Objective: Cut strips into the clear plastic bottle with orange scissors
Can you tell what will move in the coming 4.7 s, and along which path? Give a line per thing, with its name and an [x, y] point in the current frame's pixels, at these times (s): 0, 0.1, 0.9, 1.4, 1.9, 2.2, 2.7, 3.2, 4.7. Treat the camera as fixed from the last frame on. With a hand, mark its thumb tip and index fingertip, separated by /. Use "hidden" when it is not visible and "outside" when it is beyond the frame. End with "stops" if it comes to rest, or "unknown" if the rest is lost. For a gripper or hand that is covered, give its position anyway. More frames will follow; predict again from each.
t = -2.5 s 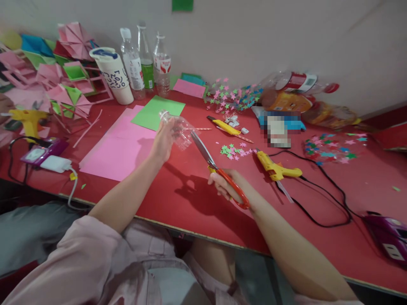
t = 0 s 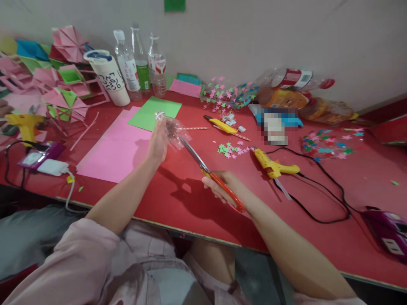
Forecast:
clear plastic bottle top: [173, 130] [173, 130] [172, 130] [173, 131] [173, 131] [175, 133] [176, 135] [178, 135] [181, 138]
left hand: [161, 110]/[171, 121] [162, 111]/[170, 121] [162, 112]/[167, 120] [165, 114]/[171, 122] [165, 113]/[171, 123] [169, 115]/[174, 125] [170, 117]/[173, 125] [173, 118]/[176, 126] [175, 122]/[179, 128]

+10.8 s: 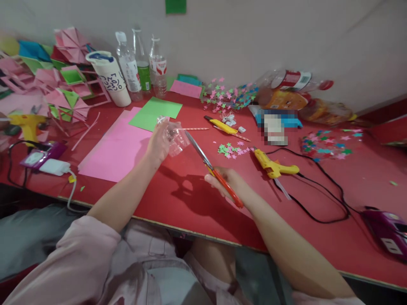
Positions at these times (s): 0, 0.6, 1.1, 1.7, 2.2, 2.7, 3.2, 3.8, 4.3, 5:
orange-handled scissors: [214, 170] [209, 175] [208, 175] [214, 170] [209, 174] stops
left hand: [166, 115]/[169, 125] [159, 110]/[169, 125] [160, 111]/[167, 124] [169, 124]/[169, 122] [179, 124]/[169, 120] [179, 133]/[167, 120] [174, 130]/[163, 121] [175, 130]/[166, 125] [177, 135]/[168, 126] [176, 134]/[167, 123]
right hand: [196, 174]/[215, 183] [193, 181]/[216, 186] [193, 180]/[208, 189] [198, 170]/[207, 184] [193, 178]/[207, 187] stops

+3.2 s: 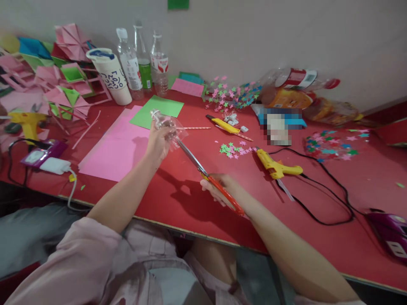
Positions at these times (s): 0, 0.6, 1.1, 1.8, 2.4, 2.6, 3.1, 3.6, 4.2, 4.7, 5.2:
clear plastic bottle top: [168, 129] [171, 130] [172, 131] [171, 132] [174, 131] [174, 131] [176, 132] [176, 132] [180, 137] [183, 139] [183, 139]
left hand: [175, 129]/[164, 120] [177, 129]/[168, 124] [178, 134]/[170, 125] [177, 134]/[168, 122] [180, 135]/[171, 123] [179, 135]/[170, 122] [180, 139]/[173, 118] [181, 137]/[174, 117] [187, 139]/[178, 125] [194, 142]/[183, 126] [192, 142]/[183, 123]
right hand: [193, 181]/[207, 191] [192, 180]/[208, 191] [193, 179]/[208, 189] [193, 178]/[208, 189] [194, 176]/[205, 189] [192, 177]/[206, 189] [195, 176]/[206, 189] [195, 176]/[205, 189] [192, 177]/[207, 188] [195, 173]/[206, 188] [196, 172]/[207, 188]

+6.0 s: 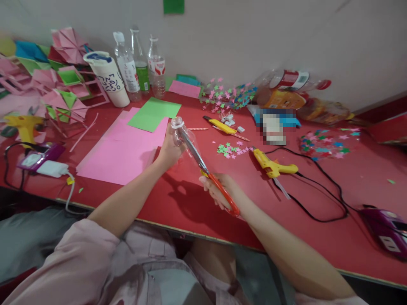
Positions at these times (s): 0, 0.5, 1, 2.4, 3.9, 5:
clear plastic bottle top: [183, 141] [185, 142] [184, 144] [168, 131] [170, 133] [174, 134]
left hand: [189, 144]/[181, 124] [191, 146]/[183, 126] [193, 146]/[182, 126] [175, 125]/[165, 122] [178, 127]/[166, 121] [183, 129]/[172, 119]
right hand: [193, 175]/[207, 188] [192, 175]/[207, 188] [191, 175]/[205, 188] [191, 183]/[209, 192] [191, 182]/[207, 190] [192, 177]/[203, 189]

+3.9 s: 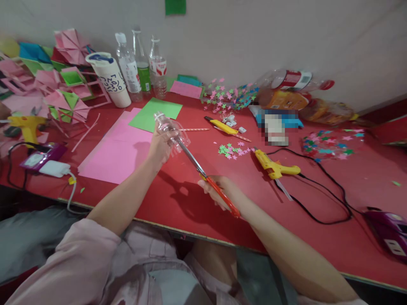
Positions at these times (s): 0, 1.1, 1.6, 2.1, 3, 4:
clear plastic bottle top: [172, 133] [175, 135] [175, 134] [179, 138] [183, 141] [186, 143]
left hand: [180, 127]/[168, 122] [184, 130]/[173, 120] [185, 131]/[173, 119] [188, 136]/[176, 124] [191, 139]/[179, 126] [194, 140]/[183, 123]

